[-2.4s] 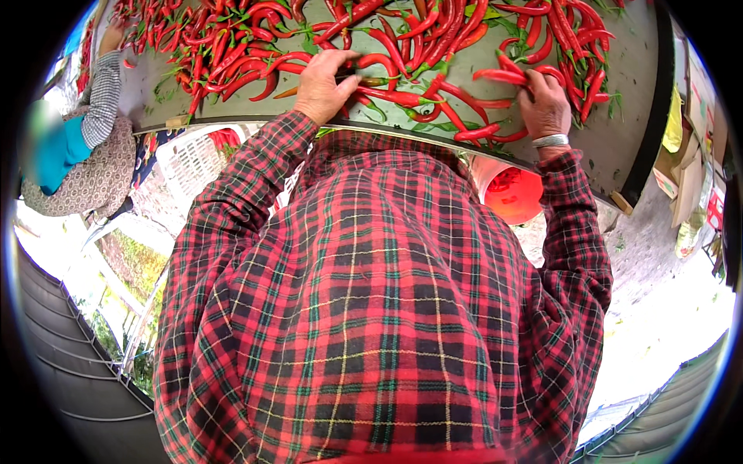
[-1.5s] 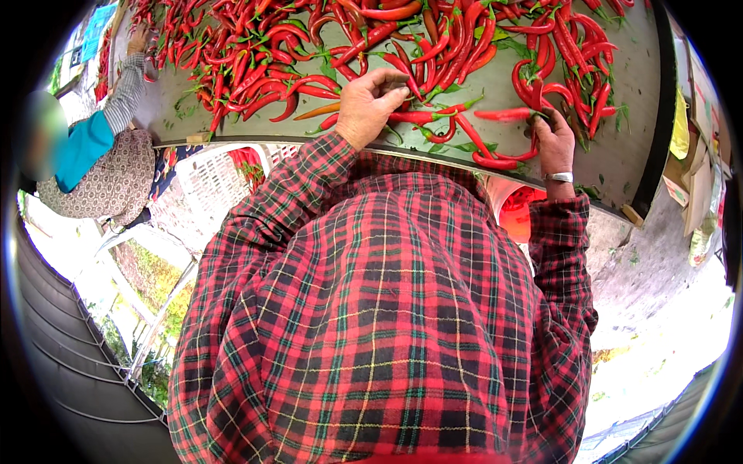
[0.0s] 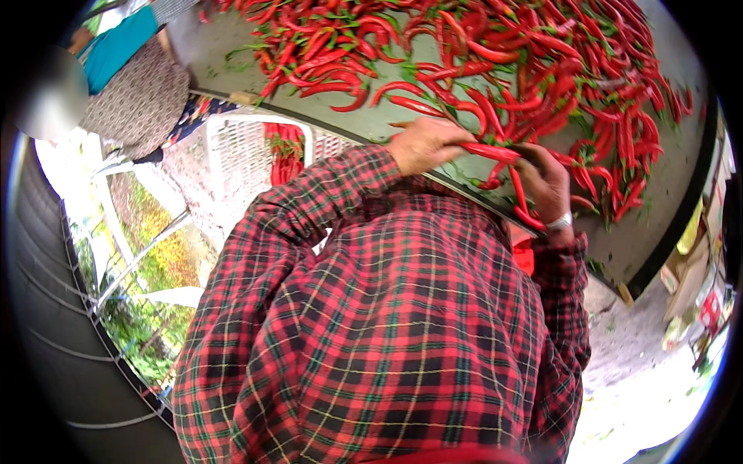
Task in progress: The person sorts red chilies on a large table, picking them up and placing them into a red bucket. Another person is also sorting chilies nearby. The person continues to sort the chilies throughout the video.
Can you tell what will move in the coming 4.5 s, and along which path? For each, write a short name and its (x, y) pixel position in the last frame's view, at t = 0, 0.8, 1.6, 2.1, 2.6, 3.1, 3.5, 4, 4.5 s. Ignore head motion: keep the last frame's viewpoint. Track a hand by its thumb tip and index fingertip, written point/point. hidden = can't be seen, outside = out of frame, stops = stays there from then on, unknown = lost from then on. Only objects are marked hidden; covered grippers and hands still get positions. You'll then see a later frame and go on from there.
long red chili: (491, 152) (543, 167) (560, 181) (568, 148) (560, 157) (539, 152) (542, 178) hidden hidden
small bunch of red chilies: hidden hidden outside (517, 19) hidden hidden hidden hidden hidden
handful of red and orange chilies: hidden hidden hidden hidden outside (470, 1) hidden hidden hidden
handful of red chilies with green stems: hidden hidden hidden hidden hidden hidden outside outside (504, 69)
left hand: (461, 153)/(472, 141) (326, 56)/(300, 27) (432, 9)/outside (506, 36)/(504, 2) outside (469, 18)/outside outside outside (506, 79)/(494, 38)
right hand: (519, 164)/(518, 149) (572, 155)/(563, 146) (583, 165)/(577, 154) (591, 135)/(585, 127) (579, 142)/(575, 133) (555, 127)/(551, 124) (560, 160)/(560, 152) (543, 123)/(539, 112) (502, 63)/(502, 47)

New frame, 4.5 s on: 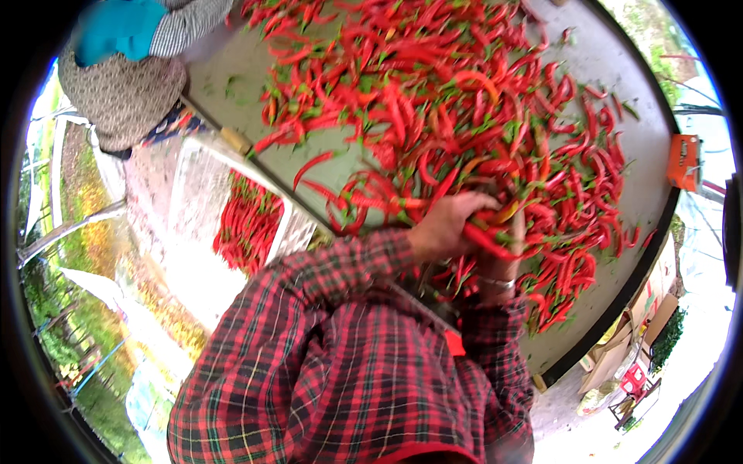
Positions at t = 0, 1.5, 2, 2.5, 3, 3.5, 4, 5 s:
handful of red chilies with green stems: (492, 227) (568, 324) (466, 403) hidden hidden hidden hidden hidden
plump red chili: hidden hidden hidden hidden (574, 304) (568, 257) (541, 268) hidden
left hand: (491, 239)/(498, 204) (443, 181)/(455, 191) (451, 168)/(454, 176) (401, 192)/(405, 181) (395, 209)/(398, 201) (421, 220)/(423, 211) (530, 262)/(525, 269) (464, 245)/(463, 229)
right hand: (493, 220)/(496, 202) (555, 336)/(551, 316) (468, 405)/(470, 394) (529, 349)/(536, 346) (560, 309)/(563, 302) (564, 273)/(560, 266) (541, 286)/(531, 269) (678, 303)/(677, 286)

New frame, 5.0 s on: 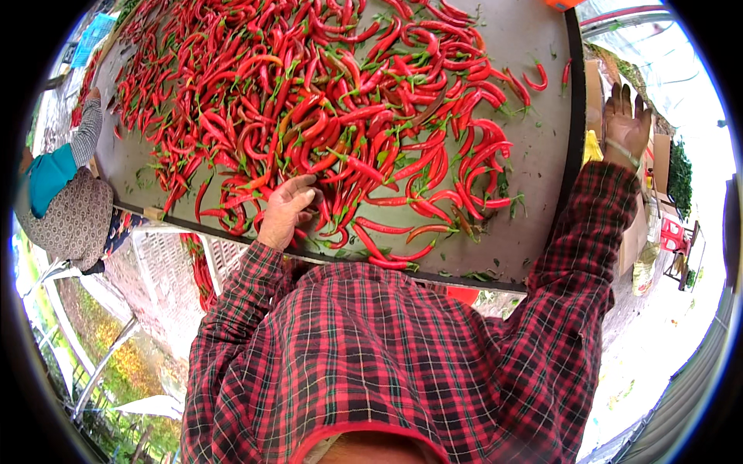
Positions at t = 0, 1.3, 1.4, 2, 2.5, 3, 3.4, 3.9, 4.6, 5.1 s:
bunch of bright and dark red chilies: hidden (488, 141) (494, 151) (409, 201) (458, 247) (475, 313) hidden hidden hidden hidden
left hand: (309, 191)/(312, 179) (316, 188)/(316, 173) (330, 186)/(333, 171) (383, 193)/(385, 175) (355, 201)/(359, 189) (292, 184)/(296, 174) (207, 177)/(187, 173) (187, 108)/(176, 121) (280, 136)/(269, 121) (280, 180)/(242, 145)
right hand: (634, 100)/(621, 86) (486, 150)/(480, 129) (495, 162)/(487, 139) (416, 212)/(399, 185) (461, 262)/(448, 229) (478, 318)/(487, 316) (508, 275)/(519, 265) (501, 263)/(513, 249) (442, 244)/(452, 225) (354, 179)/(365, 137)

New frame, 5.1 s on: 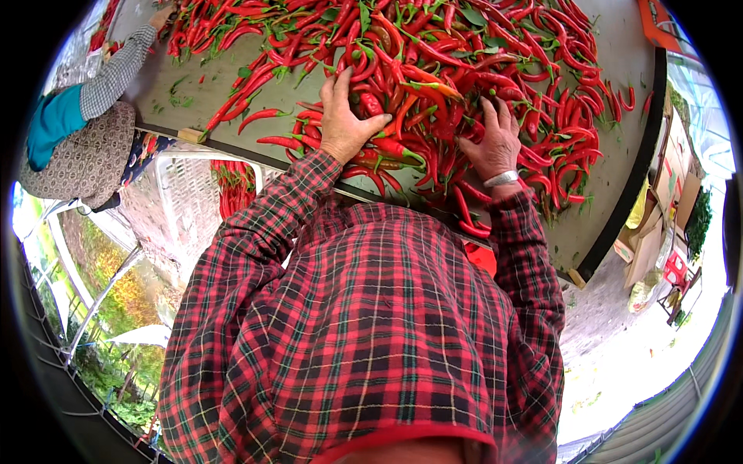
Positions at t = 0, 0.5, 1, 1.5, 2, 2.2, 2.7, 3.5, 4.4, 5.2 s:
orange-red chili: (439, 88) (424, 103) hidden hidden hidden hidden hidden hidden hidden hidden
left hand: (385, 117)/(347, 69) (373, 106)/(343, 69) (365, 101)/(343, 67) (365, 88)/(360, 68) (416, 54)/(416, 48) (403, 72)/(406, 64) (401, 111)/(399, 84) (347, 94)/(343, 64) (262, 92)/(261, 82) (284, 91)/(275, 85)
right hand: (464, 137)/(488, 101) (450, 118)/(458, 119) (604, 54)/(592, 42) (471, 116)/(473, 92) (482, 117)/(486, 107) (464, 121)/(480, 96) (458, 98)/(452, 77) outside (518, 160)/(510, 141) (451, 144)/(446, 128)

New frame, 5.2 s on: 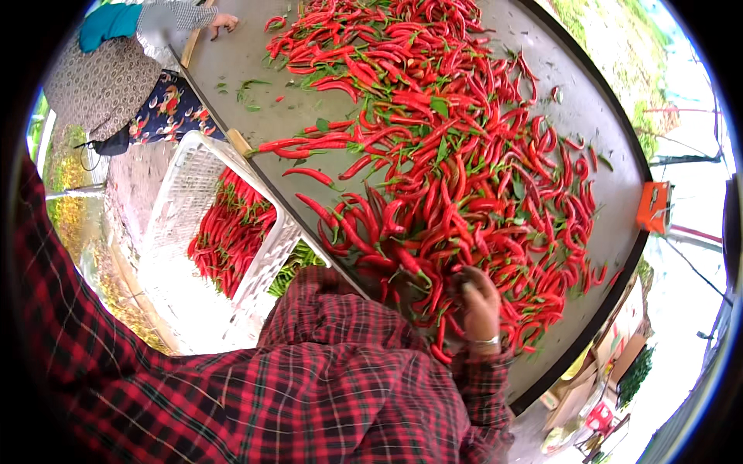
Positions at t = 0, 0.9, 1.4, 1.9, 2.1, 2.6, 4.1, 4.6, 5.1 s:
dark red chili: hidden hidden (333, 152) (362, 182) (389, 269) hidden hidden hidden hidden
large bunch of curved red chilies: hidden hidden hidden hidden hidden hidden (482, 302) (494, 302) (513, 319)
left hand: (339, 161)/(334, 150) (347, 166)/(349, 159) (336, 161)/(340, 147) (350, 190)/(354, 177) (374, 272)/(387, 257) (361, 232)/(364, 215) (469, 303)/(490, 259) (477, 323)/(495, 286) (491, 372)/(521, 322)
right hand: (467, 282)/(465, 267) (434, 280)/(442, 261) (438, 274)/(448, 253) (436, 283)/(452, 259) (406, 290)/(421, 260) (622, 253)/(621, 241) (488, 315)/(490, 313) (491, 311)/(494, 302) (502, 321)/(507, 308)

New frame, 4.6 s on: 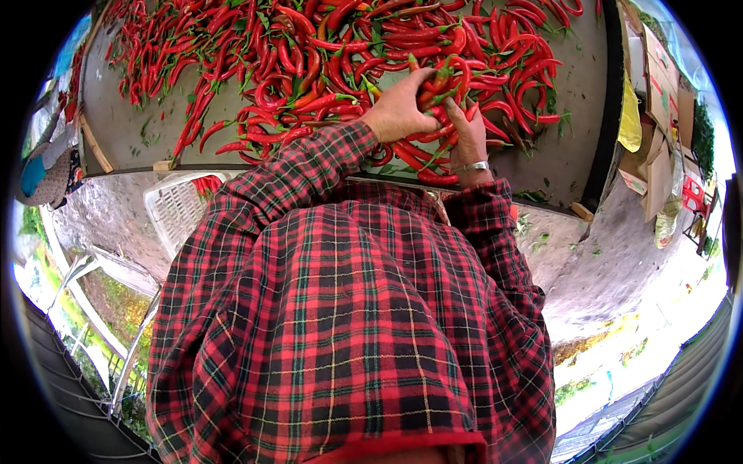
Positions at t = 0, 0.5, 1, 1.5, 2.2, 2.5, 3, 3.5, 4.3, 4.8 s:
large bunch of curved red chilies: (445, 88) (470, 88) (488, 108) (559, 229) hidden hidden hidden hidden hidden hidden
bunch of red chilies with yellow-green leaf: hidden hidden hidden hidden (430, 60) (431, 54) (428, 46) (395, 5) (420, 0) (333, 20)
slender red chili: hidden hidden hidden hidden hidden hidden hidden hidden (483, 9) (520, 43)
left hand: (438, 122)/(432, 71) (481, 169)/(477, 84) (451, 85)/(451, 53) (398, 75)/(405, 65) (382, 77)/(379, 55) (412, 78)/(407, 28) (417, 64)/(412, 26) (413, 25)/(407, 21) outside (359, 42)/(342, 25)
right hand: (448, 99)/(452, 89) (465, 101)/(466, 85) (501, 110)/(496, 90) (570, 242)/(571, 222) (539, 223)/(546, 218) (533, 83)/(553, 74) (530, 81)/(541, 62) (512, 25)/(525, 23) outside (524, 34)/(515, 27)

